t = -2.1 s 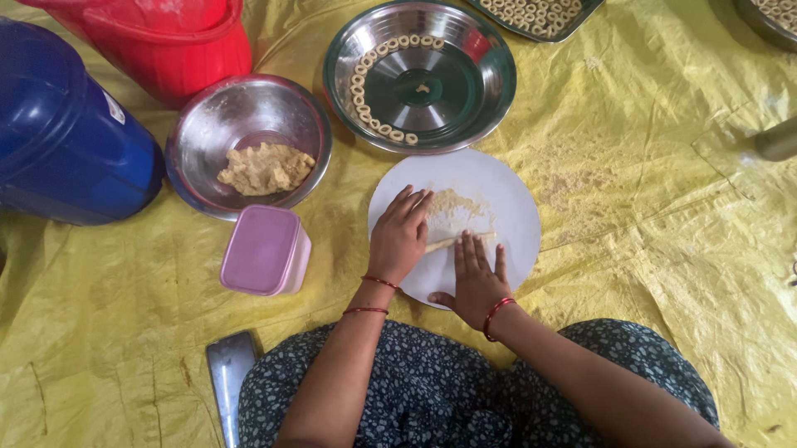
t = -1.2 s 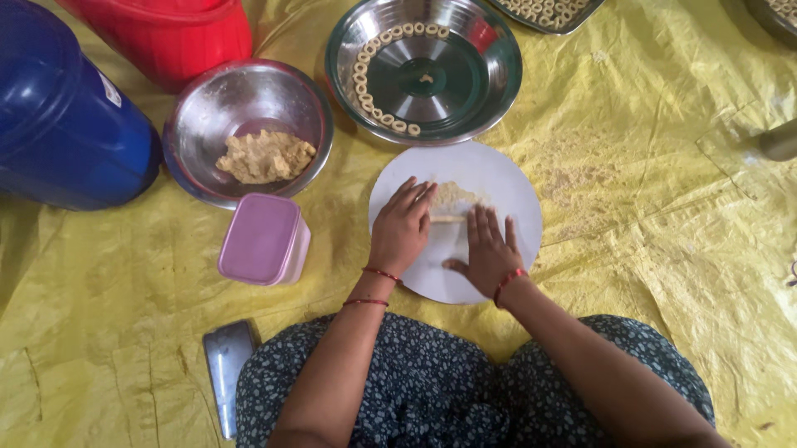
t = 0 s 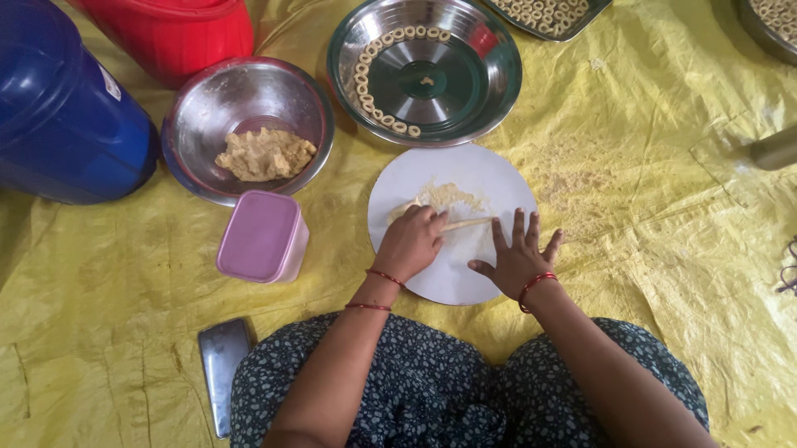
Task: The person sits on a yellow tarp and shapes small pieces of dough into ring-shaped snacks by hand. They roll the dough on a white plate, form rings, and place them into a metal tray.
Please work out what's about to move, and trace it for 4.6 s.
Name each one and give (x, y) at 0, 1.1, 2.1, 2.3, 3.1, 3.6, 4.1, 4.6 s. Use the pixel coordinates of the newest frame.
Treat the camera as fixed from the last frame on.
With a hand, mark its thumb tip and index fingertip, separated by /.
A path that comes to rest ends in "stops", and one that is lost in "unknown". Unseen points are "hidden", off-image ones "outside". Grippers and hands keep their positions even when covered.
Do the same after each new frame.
rolled dough rope: (461, 224) (453, 225) (442, 226) (446, 225) (441, 213) (446, 213) (446, 213) (457, 209)
left hand: (440, 236)/(445, 212) (428, 223)/(437, 206) (425, 215)/(431, 193) stops
right hand: (470, 261)/(498, 219) (438, 282)/(461, 223) (420, 269)/(450, 213) (420, 271)/(449, 213) (424, 253)/(449, 199) (432, 250)/(459, 197) (426, 252)/(454, 198) (452, 250)/(481, 198)

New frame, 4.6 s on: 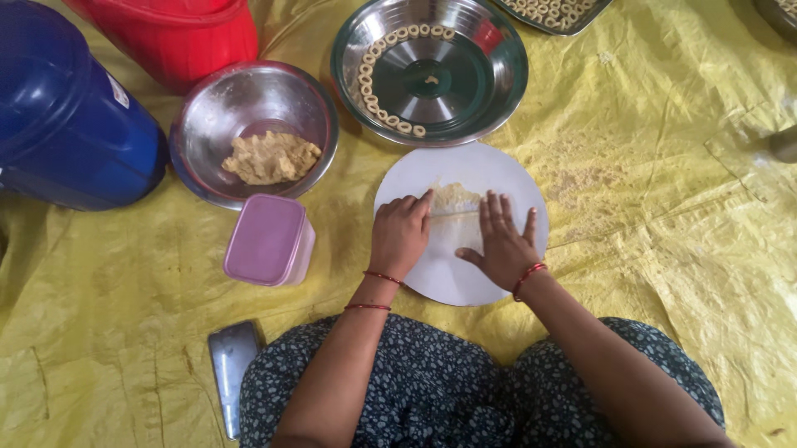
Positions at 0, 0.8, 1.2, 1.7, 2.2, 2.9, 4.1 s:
right hand: (455, 251)/(484, 197) (469, 236)/(499, 190) (468, 229)/(502, 183) (438, 243)/(459, 194) (431, 252)/(453, 202) (450, 260)/(474, 211) (462, 233)/(491, 190)

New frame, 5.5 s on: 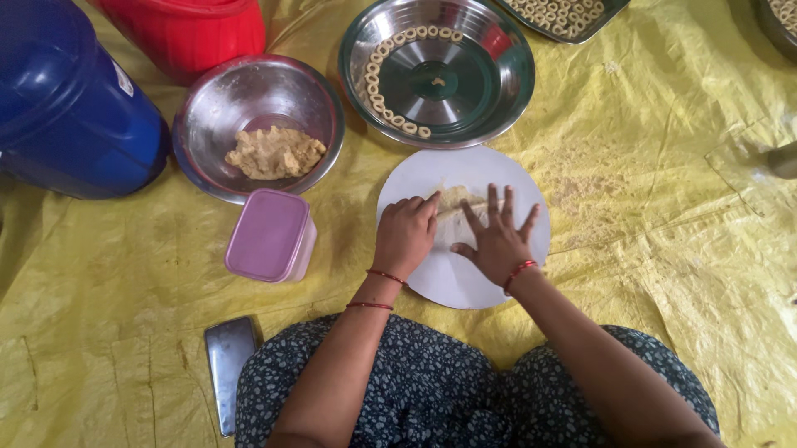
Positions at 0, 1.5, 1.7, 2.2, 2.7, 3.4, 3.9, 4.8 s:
rolled dough rope: (462, 205) (464, 209) (463, 220) (466, 220) (466, 209) (465, 203) (474, 206) (470, 224)
left hand: (434, 213)/(439, 194) (437, 216)/(440, 199) (438, 217)/(441, 200) (441, 223)/(441, 204) (441, 222)/(442, 205) (436, 227)/(444, 211) (438, 228)/(445, 209) (462, 213)/(469, 204)
right hand: (451, 246)/(466, 202) (434, 247)/(451, 198) (448, 270)/(461, 220) (453, 271)/(470, 216) (462, 261)/(480, 207) (472, 229)/(477, 208) (527, 197)/(524, 184) (507, 242)/(510, 234)

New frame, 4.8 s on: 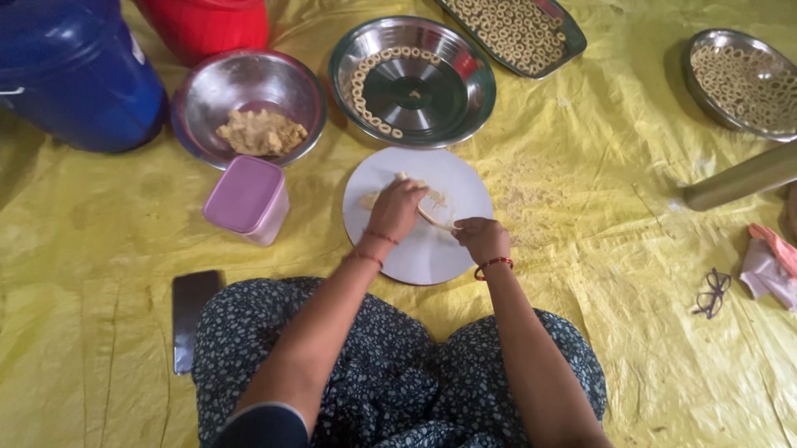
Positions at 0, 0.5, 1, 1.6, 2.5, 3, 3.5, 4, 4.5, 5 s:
rolled dough rope: (426, 213) (417, 206) (424, 202) (428, 202) (426, 204) (421, 189) stops
small dough ring: hidden hidden (439, 232) (436, 235) (434, 238) (429, 222) (428, 212) (427, 207) stops
left hand: (419, 199)/(425, 194) (431, 218)/(434, 220) (430, 224)/(432, 223) (427, 219)/(428, 228) (427, 228)/(418, 220) (430, 231)/(419, 213) (429, 224)/(421, 204) (428, 213)/(426, 203) (428, 222)/(421, 198) (430, 213)/(423, 197)
right hand: (456, 233)/(460, 228) (449, 240)/(449, 241) (446, 231)/(447, 220) (442, 234)/(439, 211) (440, 234)/(436, 207) (437, 219)/(423, 216) (447, 216)/(434, 217) (439, 218)/(436, 204) (431, 216)/(432, 213) (432, 214)/(434, 210)

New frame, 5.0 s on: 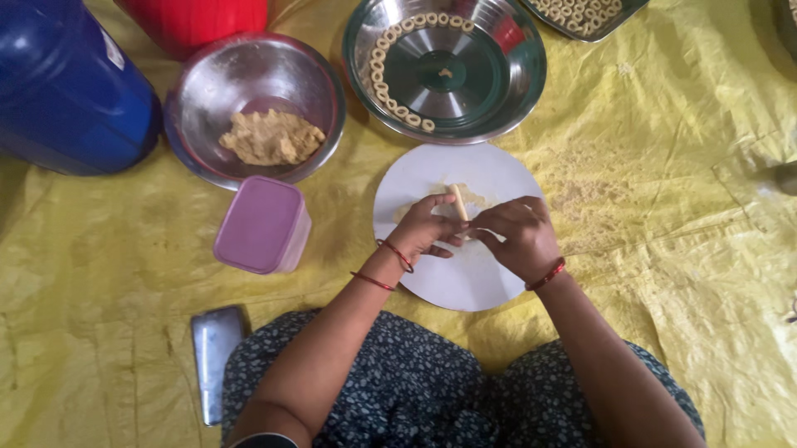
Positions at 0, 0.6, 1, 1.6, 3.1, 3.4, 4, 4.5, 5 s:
rolled dough rope: (460, 204) (460, 204) (460, 204) (460, 204) (474, 215) (475, 213) (469, 215) (463, 201) (459, 210)
small dough ring: (464, 231) (466, 131) (449, 122) stops
left hand: (465, 225)/(452, 200) (423, 174)/(420, 158) (424, 171)/(425, 156) (425, 170)/(427, 155) (446, 210)/(451, 207) (447, 209)/(454, 198) (446, 207)/(451, 201) (441, 202)/(453, 190) (436, 198)/(453, 184)
right hand: (470, 234)/(474, 228) (476, 129)/(474, 119) (457, 120)/(459, 117) (477, 115)/(476, 103) (501, 237)/(506, 221) (467, 262)/(507, 217) (460, 251)/(501, 206) (447, 241)/(481, 195) (443, 257)/(480, 214)

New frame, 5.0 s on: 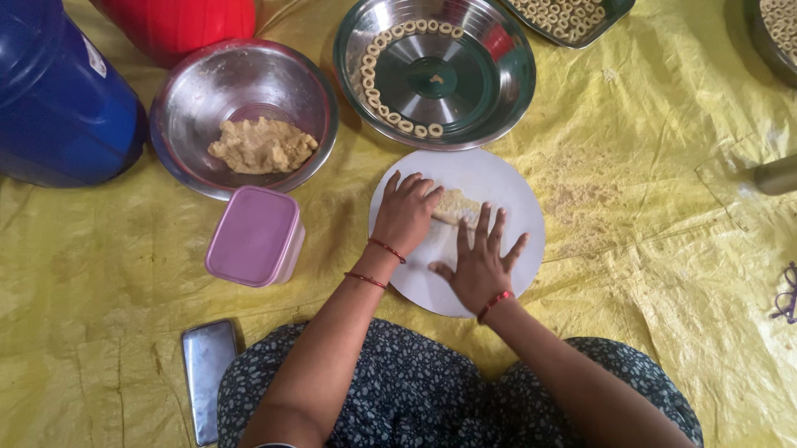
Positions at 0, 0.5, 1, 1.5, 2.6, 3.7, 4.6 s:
right hand: (430, 264)/(467, 219) (424, 275)/(463, 228) (431, 247)/(467, 205) (428, 243)/(462, 196) (428, 262)/(464, 217) (440, 262)/(476, 216) (451, 273)/(494, 228)

